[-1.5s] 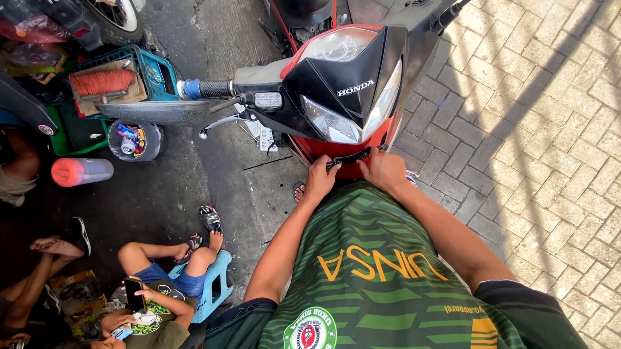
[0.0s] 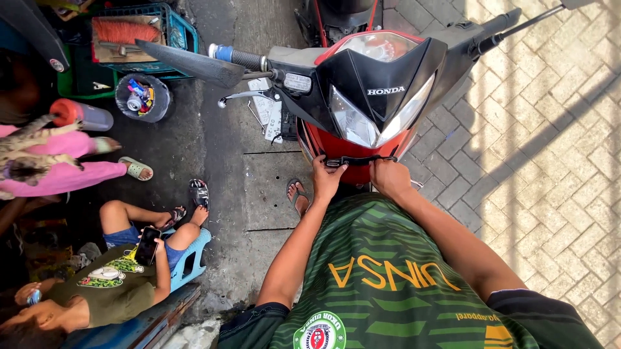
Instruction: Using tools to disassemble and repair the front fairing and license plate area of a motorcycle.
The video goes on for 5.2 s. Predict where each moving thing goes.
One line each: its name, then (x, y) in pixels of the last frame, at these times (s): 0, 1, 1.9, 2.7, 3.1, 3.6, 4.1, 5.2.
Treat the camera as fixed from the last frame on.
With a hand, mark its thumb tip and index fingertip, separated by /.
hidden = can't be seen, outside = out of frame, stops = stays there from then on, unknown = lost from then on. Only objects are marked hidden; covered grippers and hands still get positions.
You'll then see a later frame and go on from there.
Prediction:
left hand: (345, 166)/(323, 157) (349, 165)/(344, 167) (346, 159)/(351, 166) stops

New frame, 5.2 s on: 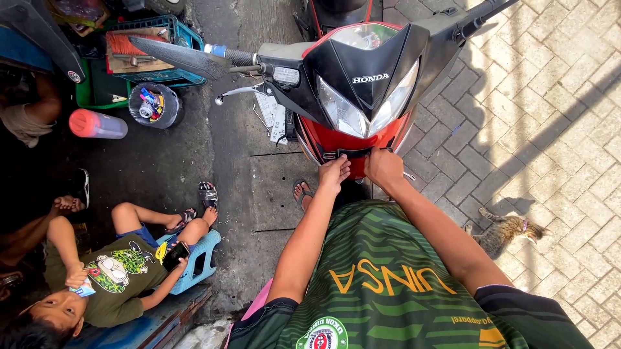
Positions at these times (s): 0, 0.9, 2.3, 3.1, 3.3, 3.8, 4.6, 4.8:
small silver wrench: hidden hidden (381, 173) (422, 157) (418, 172) (427, 167) (386, 168) (396, 174)
left hand: (346, 154)/(347, 159) (344, 155)/(349, 157) (340, 161)/(340, 158) (355, 213)/(349, 203) (356, 226)/(352, 217) (361, 229)/(360, 222) (426, 244)/(424, 239) (427, 245)/(423, 240)
right hand: (367, 157)/(375, 160) (367, 154)/(371, 167) (386, 178)/(387, 174) (428, 158)/(422, 155) (424, 171)/(412, 168) (430, 171)/(419, 163) (396, 164)/(384, 166) (402, 172)/(394, 173)

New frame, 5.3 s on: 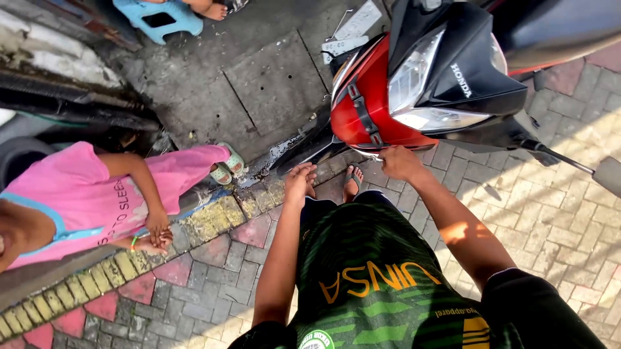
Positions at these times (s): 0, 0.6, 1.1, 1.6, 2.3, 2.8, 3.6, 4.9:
small silver wrench: (375, 157) (378, 141) (374, 136) (369, 138) (374, 136) (369, 132) (368, 131) (363, 140)
left hand: (309, 169)/(312, 165) (360, 137)/(361, 128) (359, 137)/(363, 127) (358, 135)/(365, 130) (356, 129)/(361, 123) (355, 125)/(362, 121) (356, 122)/(361, 121) (354, 127)/(360, 123)
right hand: (381, 164)/(379, 162) (384, 143)/(381, 141) (379, 140)/(378, 139) (372, 143)/(375, 151) (380, 139)/(381, 142) (375, 135)/(376, 140) (382, 135)/(383, 141) (362, 146)/(363, 155)

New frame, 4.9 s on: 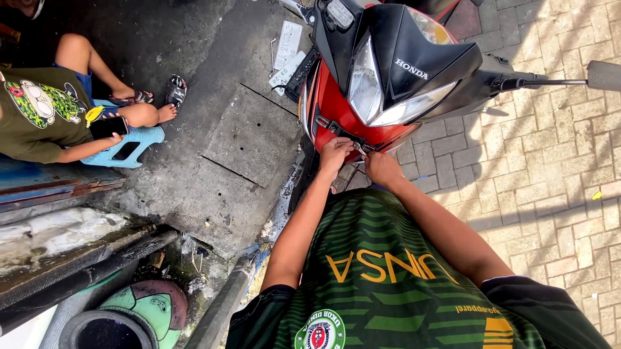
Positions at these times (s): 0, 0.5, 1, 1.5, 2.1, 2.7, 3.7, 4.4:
small silver wrench: (361, 151) (367, 161) (389, 189) (417, 249) (429, 268) (395, 199) (371, 175) (364, 147)
left hand: (347, 146)/(349, 140) (349, 152)/(350, 141) (355, 148)/(355, 137) (355, 143)/(350, 144) (363, 157)/(351, 145) (300, 178)/(297, 169) (313, 176)/(318, 167) (331, 166)/(342, 144)
right hand: (364, 158)/(370, 164) (366, 166)/(367, 167) (391, 195)/(391, 191) (417, 254)/(415, 250) (431, 275)/(426, 271) (398, 205)/(394, 203) (375, 178)/(374, 175) (367, 150)/(371, 147)

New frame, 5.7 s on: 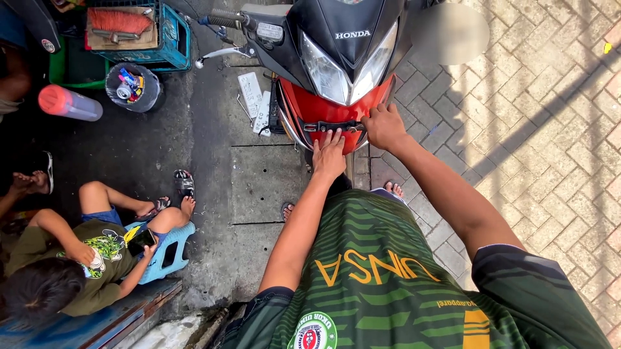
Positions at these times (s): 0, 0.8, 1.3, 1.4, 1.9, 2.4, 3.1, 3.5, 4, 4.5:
small silver wrench: (360, 125) (356, 142) (367, 130) (367, 127) (369, 124) (367, 124) (370, 122) (366, 125) (355, 127) (354, 138)
right hand: (371, 128)/(368, 124) (355, 149)/(351, 150) (370, 132)/(373, 131) (369, 128)/(374, 127) (373, 124)/(376, 121) (372, 126)/(375, 123) (375, 123)/(380, 119) (368, 126)/(374, 122) (360, 124)/(363, 119) (351, 142)/(352, 149)

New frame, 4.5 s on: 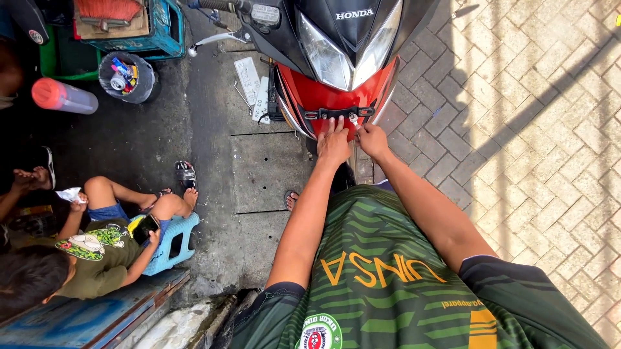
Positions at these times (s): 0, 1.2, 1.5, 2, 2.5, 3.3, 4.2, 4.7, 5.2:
small silver wrench: (356, 124) (362, 109) (362, 110) (362, 111) (355, 123) (358, 111) (367, 125) (383, 113) (374, 108)
right hand: (354, 128)/(354, 136) (371, 104)/(369, 106) (372, 104)/(368, 105) (373, 109)/(368, 108) (357, 131)/(353, 135) (365, 104)/(363, 101) (369, 130)/(365, 136) (386, 120)/(380, 123) (378, 109)/(379, 110)

